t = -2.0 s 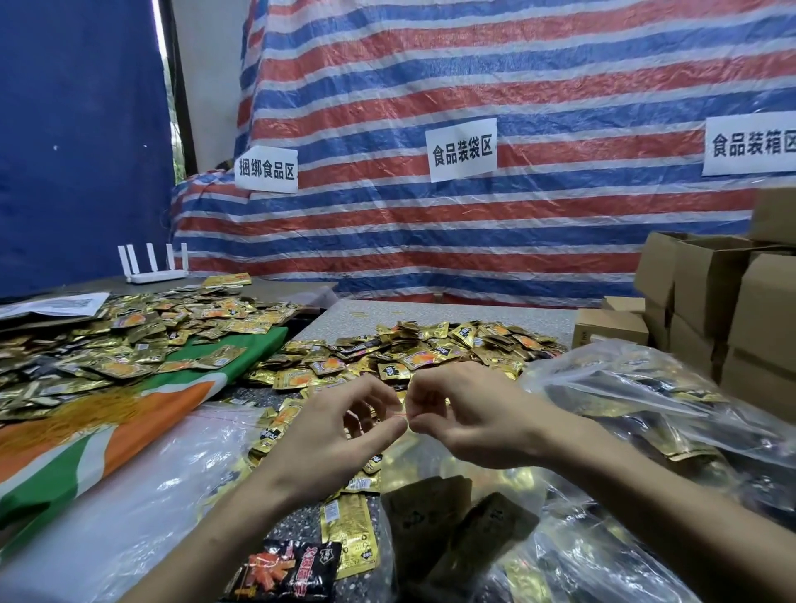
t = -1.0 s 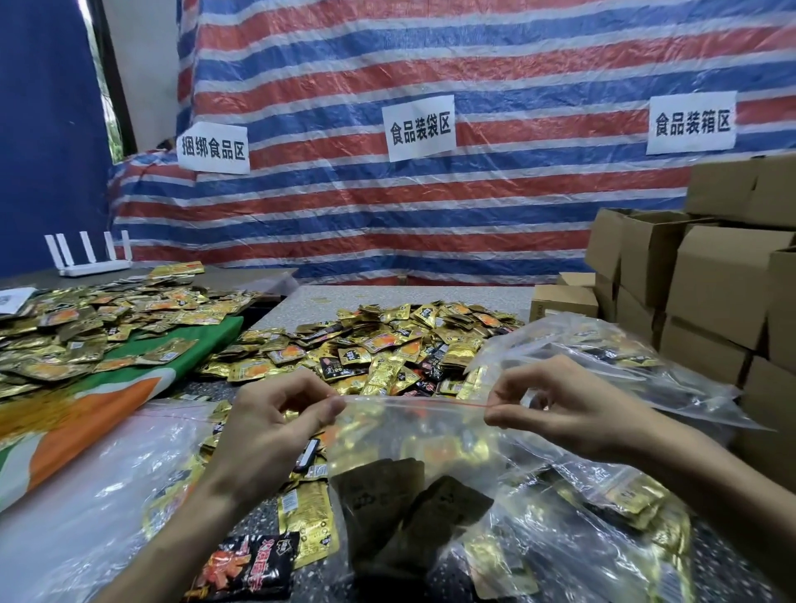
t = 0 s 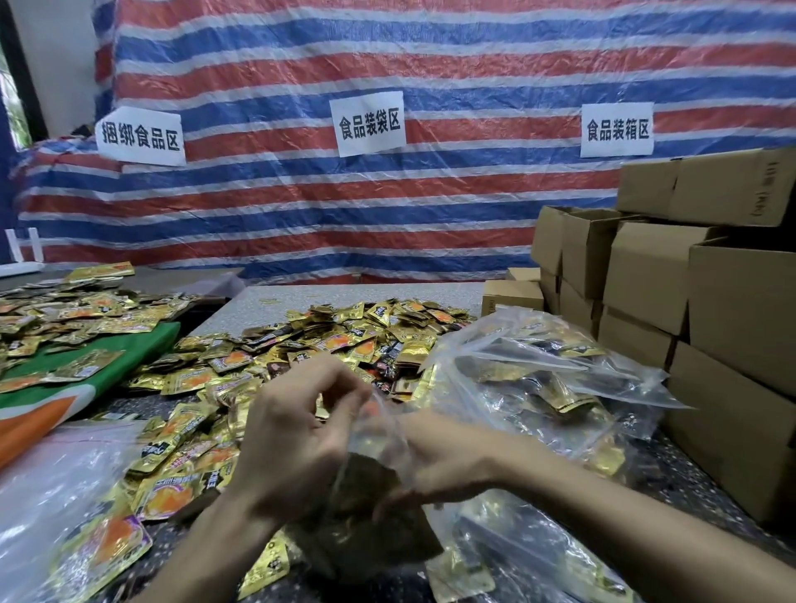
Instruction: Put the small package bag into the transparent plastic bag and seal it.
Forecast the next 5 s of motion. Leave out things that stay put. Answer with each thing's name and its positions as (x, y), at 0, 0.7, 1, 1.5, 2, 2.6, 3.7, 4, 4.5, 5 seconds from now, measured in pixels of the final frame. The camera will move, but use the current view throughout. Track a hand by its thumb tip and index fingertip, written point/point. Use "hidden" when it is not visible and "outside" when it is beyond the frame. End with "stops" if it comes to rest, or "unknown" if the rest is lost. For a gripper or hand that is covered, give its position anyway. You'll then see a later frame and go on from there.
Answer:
clear zip bag with snack packets: (367, 497) (498, 333) (506, 335) hidden hidden hidden hidden hidden hidden hidden
clear zip bag: hidden hidden hidden (20, 519) (162, 376) (313, 472) (292, 418) (308, 411) (327, 406) (325, 425)
bundle of gold snack packets: (236, 398) (236, 398) (236, 398) (236, 398) (236, 398) (236, 398) (236, 398) (236, 398) (243, 400) (298, 313)
left hand: (361, 395)/(363, 403) (418, 384)/(424, 380) (350, 409)/(366, 393) (97, 495)/(83, 499) (168, 404)/(173, 401) (342, 508)/(339, 494) (294, 374)/(302, 382) (267, 364)/(251, 382) (239, 404)/(228, 394) (284, 295)/(278, 294)
right hand: (377, 510)/(345, 442) (505, 327)/(514, 342) (444, 322)/(461, 319) (318, 464)/(321, 439) (326, 412)/(332, 429) (359, 452)/(363, 465) (332, 420)/(334, 422) (344, 393)/(341, 396) (364, 383)/(349, 391) (350, 397)/(345, 400)

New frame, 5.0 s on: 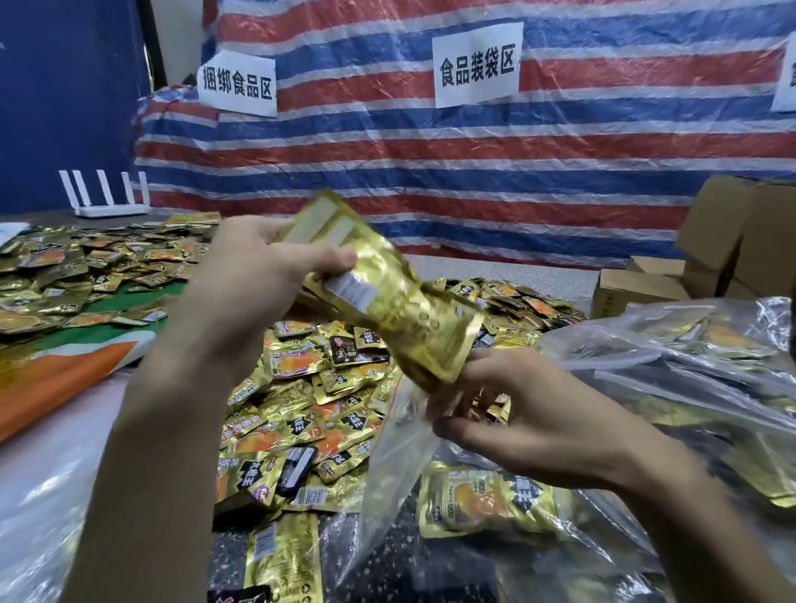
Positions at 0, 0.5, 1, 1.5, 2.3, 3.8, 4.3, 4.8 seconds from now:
clear zip bag: (396, 460) (392, 432) (407, 404) (419, 395) (421, 395) (418, 413) (410, 401) (403, 402)
bundle of gold snack packets: (379, 288) (391, 335) (389, 450) (401, 459) (407, 458) (380, 449) (365, 417) (354, 420)
bundle of gold snack packets: hidden hidden hidden (359, 390) (337, 205) (421, 467) (405, 463) (392, 465)
left hand: (358, 255)/(349, 252) (391, 321)/(383, 319) (423, 296)/(409, 287) (408, 386)/(379, 402) (324, 185)/(317, 172) (368, 352)/(362, 354) (365, 305)/(361, 266) (345, 320)/(335, 287)
right hand: (437, 423)/(429, 427) (427, 404)/(421, 397) (455, 365)/(454, 364) (465, 365)/(462, 365) (458, 367)/(456, 370) (503, 364)/(495, 364) (521, 356)/(502, 337) (503, 356)/(507, 341)

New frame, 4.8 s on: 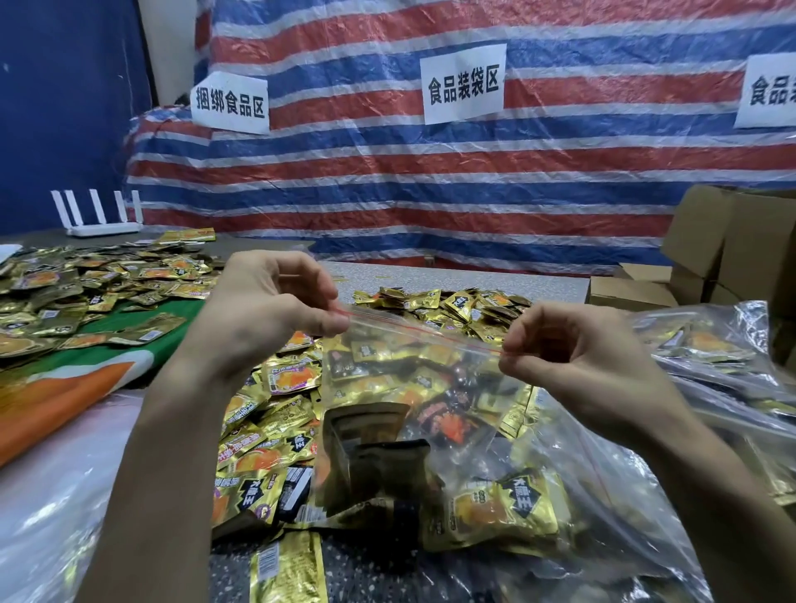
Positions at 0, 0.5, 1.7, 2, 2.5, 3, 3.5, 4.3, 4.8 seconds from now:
clear zip bag: (404, 416) (344, 440) (327, 457) (321, 458) (329, 442) (354, 461) (359, 453) (507, 244) (655, 339)
bundle of gold snack packets: (358, 435) (339, 465) (329, 479) (321, 477) (318, 475) (327, 483) (334, 482) (490, 272) (648, 341)
bundle of gold snack packets: (396, 479) (384, 491) (378, 500) (370, 501) (373, 498) (383, 509) (390, 506) (522, 297) hidden
left hand: (346, 337)/(335, 306) (354, 344)/(324, 311) (367, 351)/(358, 362) (345, 354)/(335, 362) (316, 346)/(324, 354) (321, 347)/(328, 353) (349, 342)/(347, 352) (462, 315)/(448, 248) (506, 367)/(507, 338)
right hand: (499, 368)/(503, 354) (362, 340)/(365, 322) (346, 352)/(360, 359) (356, 362)/(361, 368) (442, 377)/(449, 379) (484, 392)/(506, 397) (495, 390)/(530, 388) (557, 215)/(552, 240) (668, 369)/(681, 364)

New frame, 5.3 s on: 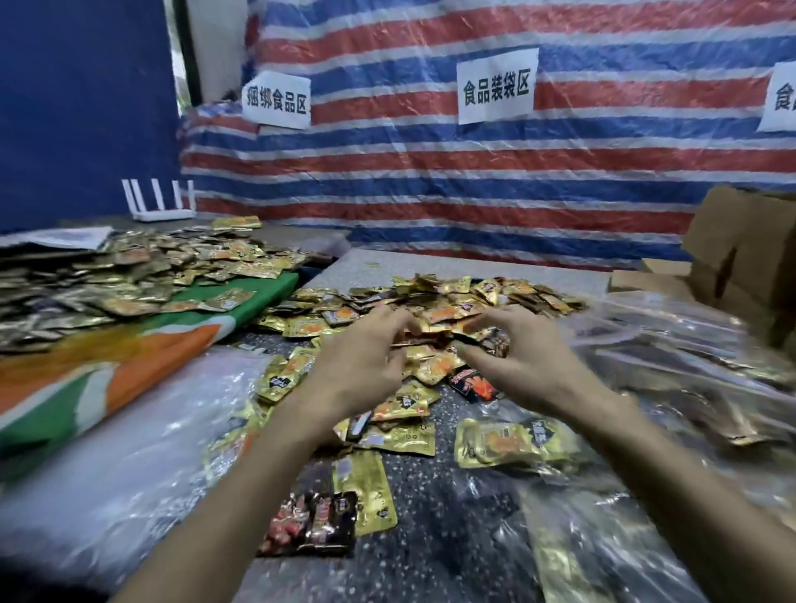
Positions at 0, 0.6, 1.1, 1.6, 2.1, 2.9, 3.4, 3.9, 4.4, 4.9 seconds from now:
clear zip bag: hidden (191, 417) (373, 385) (454, 487) (453, 495) (438, 471) (466, 411) (473, 412) (480, 419) (472, 396)
bundle of gold snack packets: hidden hidden hidden hidden hidden hidden hidden (434, 347) (458, 302) (476, 343)
left hand: (408, 348)/(423, 331) (218, 393)/(209, 408) (405, 446)/(410, 436) (442, 487)/(456, 494) (479, 498)/(455, 508) (407, 413)/(406, 425) unknown
right hand: (457, 346)/(460, 329) (449, 413)/(446, 406) (500, 339)/(452, 395) (469, 470)/(477, 475) (457, 450)/(482, 448) (514, 477)/(519, 483) (490, 391)/(491, 394) (499, 386)/(498, 385) (502, 391)/(496, 387) (499, 374)/(499, 368)

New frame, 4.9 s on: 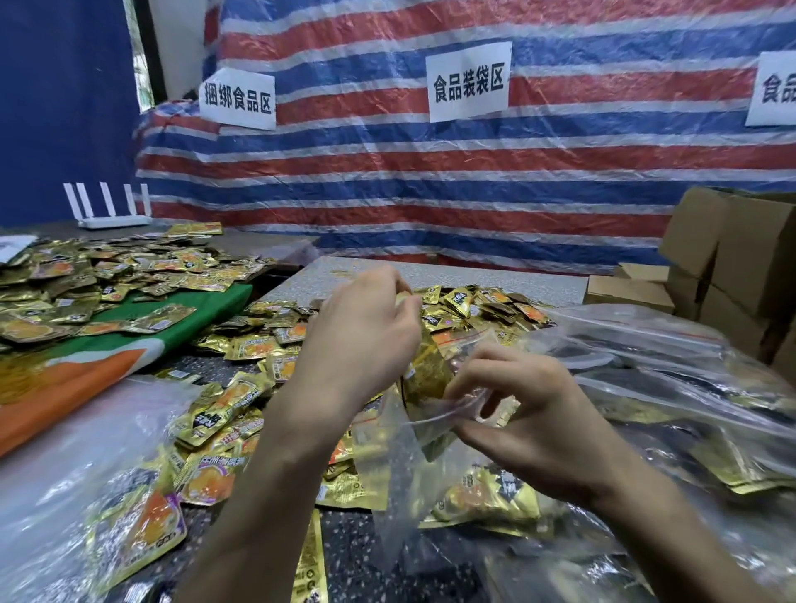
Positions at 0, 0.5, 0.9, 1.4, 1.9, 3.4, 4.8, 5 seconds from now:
clear zip bag: (417, 454) (422, 431) (421, 434) (427, 440) (422, 452) (434, 443) (405, 432) (405, 431)
bundle of gold snack packets: (425, 379) (406, 488) (407, 497) (411, 498) (412, 502) (420, 492) (391, 500) (390, 499)
bundle of gold snack packets: (224, 408) (224, 408) (224, 408) (200, 428) (350, 288) (429, 418) (397, 438) (393, 437)
left hand: (418, 287)/(414, 299) (438, 332)/(428, 309) (301, 322)/(297, 321) (268, 393)/(245, 390) (336, 272)/(334, 233) (446, 399)/(453, 370) (390, 385)/(373, 381) (367, 368)/(375, 364)
right hand: (452, 422)/(450, 416) (458, 411)/(458, 399) (465, 406)/(442, 390) (471, 405)/(454, 402) (467, 411)/(455, 412) (462, 386)/(453, 386) (456, 400)/(486, 395) (483, 402)/(484, 400)

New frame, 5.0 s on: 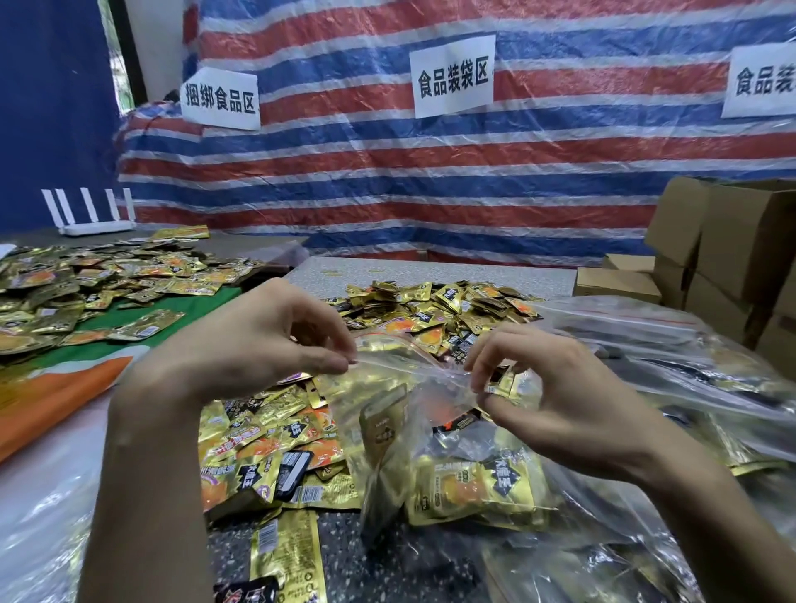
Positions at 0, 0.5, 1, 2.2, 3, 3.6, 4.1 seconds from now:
clear zip bag: (398, 429) (394, 438) (397, 450) (384, 449) stops
bundle of gold snack packets: (386, 497) (357, 513) (350, 521) (338, 510) (338, 512) stops
bundle of gold snack packets: (386, 435) (390, 463) (391, 466) (372, 461) (374, 467) stops
left hand: (358, 367)/(366, 363) (313, 353)/(326, 317) (320, 365)/(323, 340) (452, 379)/(445, 356) (448, 370)/(441, 371) (455, 374)/(448, 375) (444, 369)/(436, 374)
right hand: (475, 397)/(476, 395) (481, 375)/(487, 353) (491, 382)/(492, 353) (486, 375)/(515, 355) (462, 373)/(470, 378) (448, 382)/(455, 384) (465, 380)/(473, 386)

